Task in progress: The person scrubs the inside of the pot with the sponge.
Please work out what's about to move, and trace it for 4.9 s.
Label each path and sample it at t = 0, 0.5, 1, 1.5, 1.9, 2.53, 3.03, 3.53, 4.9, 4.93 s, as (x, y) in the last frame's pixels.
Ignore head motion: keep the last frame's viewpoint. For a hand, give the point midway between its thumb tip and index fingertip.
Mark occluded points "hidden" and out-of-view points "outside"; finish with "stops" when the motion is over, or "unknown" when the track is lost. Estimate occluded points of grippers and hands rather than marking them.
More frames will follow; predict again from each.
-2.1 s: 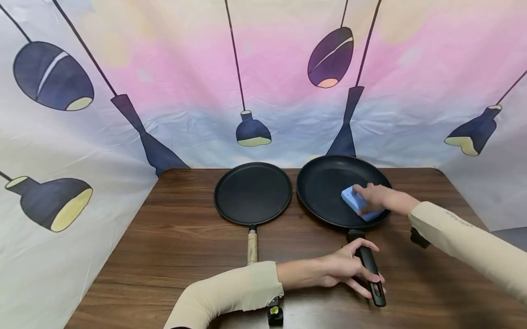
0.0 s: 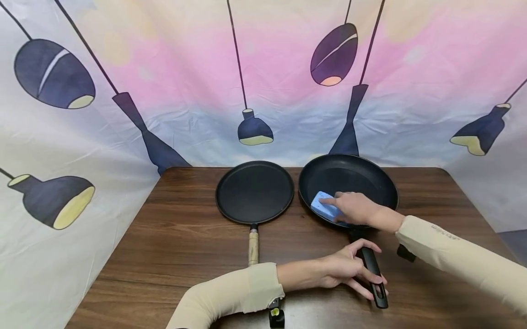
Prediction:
light blue sponge: (329, 207) (326, 178) (343, 186) (337, 207) (326, 182) (334, 206) (326, 181) (338, 209) (341, 206) (340, 203)
right hand: (322, 211) (317, 181) (333, 189) (327, 211) (316, 186) (325, 210) (317, 184) (329, 213) (332, 207) (332, 207)

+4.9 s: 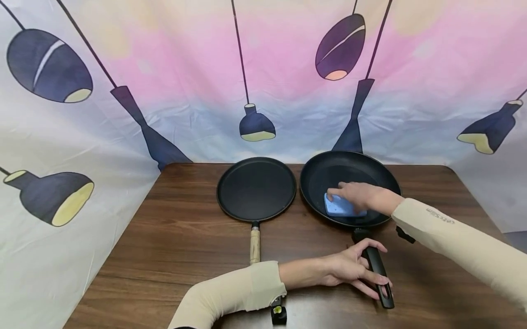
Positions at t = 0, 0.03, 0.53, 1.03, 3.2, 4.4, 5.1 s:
light blue sponge: (344, 205) (343, 201) (341, 172) (351, 209) (344, 207) (360, 208) (334, 168)
right hand: (335, 205) (335, 205) (333, 174) (345, 208) (336, 208) (339, 209) (326, 169)

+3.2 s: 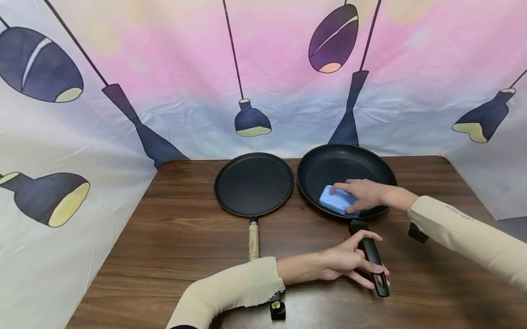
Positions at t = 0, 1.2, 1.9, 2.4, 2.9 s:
light blue sponge: (340, 201) (356, 202) (330, 163) (367, 180) hidden
right hand: (332, 202) (335, 203) (322, 164) (355, 179) unknown

